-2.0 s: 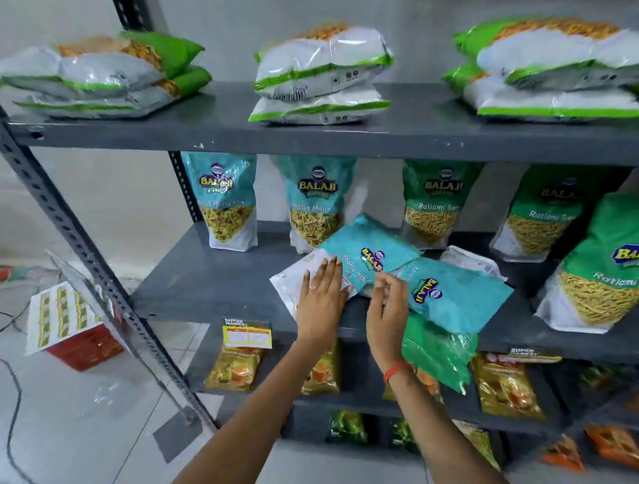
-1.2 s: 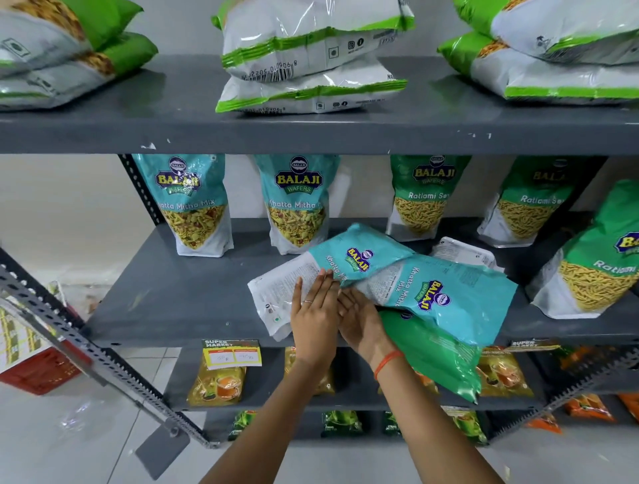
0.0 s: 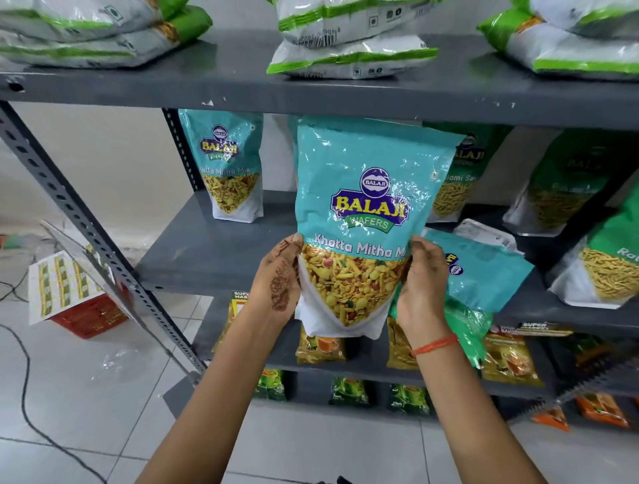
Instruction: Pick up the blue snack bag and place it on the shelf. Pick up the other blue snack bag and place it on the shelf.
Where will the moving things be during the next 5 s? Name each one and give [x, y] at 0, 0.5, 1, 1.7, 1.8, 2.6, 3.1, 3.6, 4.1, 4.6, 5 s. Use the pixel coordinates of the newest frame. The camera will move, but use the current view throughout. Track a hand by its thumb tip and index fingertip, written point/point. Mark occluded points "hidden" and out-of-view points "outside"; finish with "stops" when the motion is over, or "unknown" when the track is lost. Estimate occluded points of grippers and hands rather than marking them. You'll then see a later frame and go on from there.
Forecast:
teal Balaji snack bag: [361, 228] [285, 214] [196, 199] [177, 194] [171, 197] stops
teal Balaji snack bag: [474, 269] [474, 269] [474, 269] [474, 269] [474, 269] [428, 263] [412, 229] [370, 229] [346, 236] [297, 211] [297, 209]
left hand: [302, 242]/[310, 238] [227, 229]/[237, 225] [148, 203]/[152, 203] [165, 200]/[137, 190] [193, 202]/[161, 183] [404, 278]/[409, 257] [369, 227]/[375, 221] [323, 227]/[330, 231] [293, 240]/[302, 245] [258, 211]/[265, 213] [259, 210]/[268, 216]
right hand: [410, 239]/[412, 240] [323, 221]/[320, 223] [227, 205]/[224, 206] [227, 197]/[233, 187] [239, 191]/[247, 180] [459, 265]/[478, 254] [467, 242]/[468, 232] [410, 242]/[404, 239] [394, 246]/[386, 244] [339, 214]/[333, 215] [338, 213]/[332, 215]

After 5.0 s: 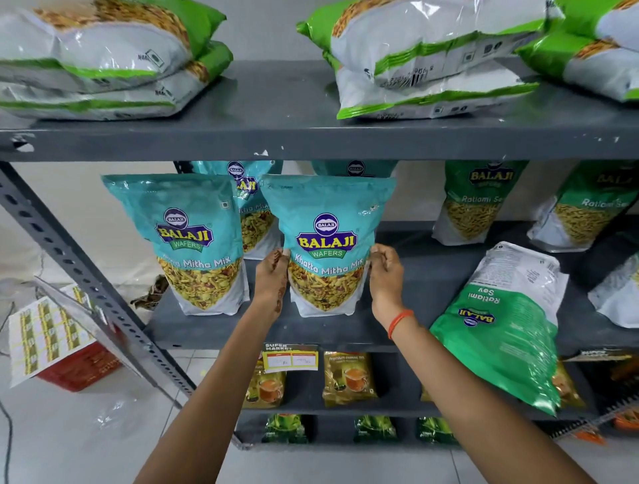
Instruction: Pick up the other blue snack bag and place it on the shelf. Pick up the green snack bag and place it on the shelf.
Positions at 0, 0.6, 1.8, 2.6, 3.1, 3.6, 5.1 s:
green Ratlami Sev snack bag: [507, 319] [507, 319] [514, 281] [567, 260] [497, 242] [490, 247] [520, 251]
left hand: [288, 252]/[296, 255] [432, 276]/[413, 244] [462, 288]/[486, 280] [509, 267]/[522, 257] [450, 255]/[444, 249] [482, 284]/[452, 258] [517, 304]/[486, 283]
right hand: [375, 249]/[368, 250] [454, 245]/[449, 223] [579, 286]/[567, 272] [626, 269]/[600, 278] [545, 257]/[535, 270] [527, 259]/[512, 255] [552, 281]/[545, 277]

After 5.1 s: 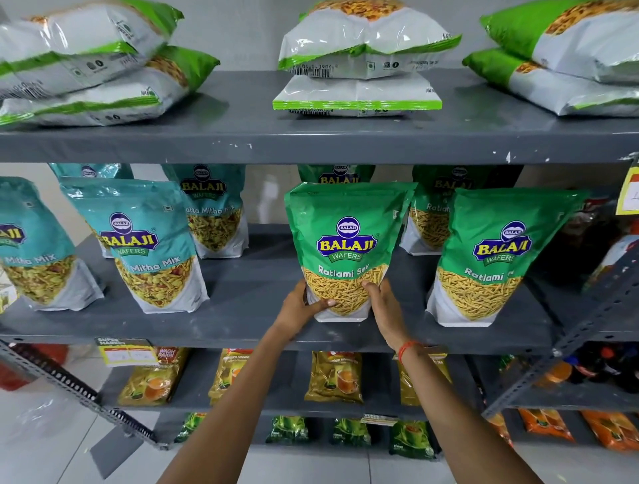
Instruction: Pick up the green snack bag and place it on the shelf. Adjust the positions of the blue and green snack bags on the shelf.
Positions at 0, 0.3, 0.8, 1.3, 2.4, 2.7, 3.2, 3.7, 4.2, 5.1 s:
teal Balaji snack bag: [142, 247] [142, 247] [142, 247] [160, 242] [169, 247] stops
left hand: [334, 301]/[320, 283] [335, 304]/[317, 281] [235, 255]/[204, 228] [145, 291]/[132, 270] [195, 287]/[166, 252] [327, 297]/[308, 259] [449, 310]/[422, 275] [457, 307]/[434, 285] [345, 269]/[336, 247] [44, 285]/[7, 274]
right hand: [363, 280]/[362, 276] [362, 283]/[364, 275] [270, 247]/[288, 219] [154, 279]/[185, 257] [229, 259]/[238, 245] [361, 275]/[367, 258] [497, 298]/[516, 291] [493, 298]/[503, 292] [411, 264]/[417, 249] [73, 269]/[92, 257]

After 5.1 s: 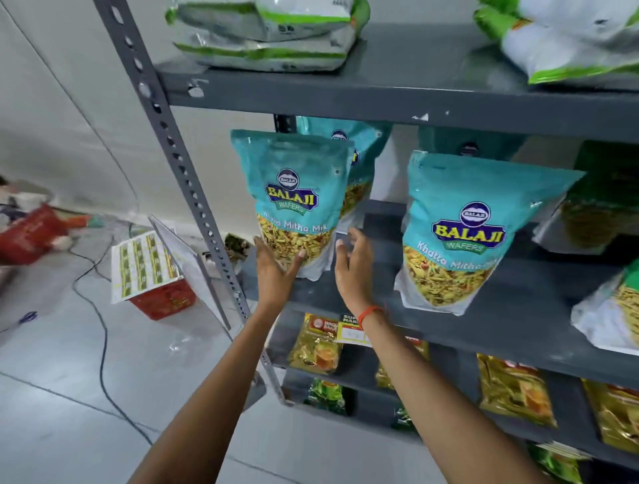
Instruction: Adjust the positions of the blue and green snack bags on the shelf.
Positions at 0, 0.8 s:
teal Balaji snack bag: [294, 205] [314, 209]
left hand: [303, 253]/[262, 236] [313, 261]/[288, 247]
right hand: [339, 243]/[347, 232] [332, 268]/[340, 256]

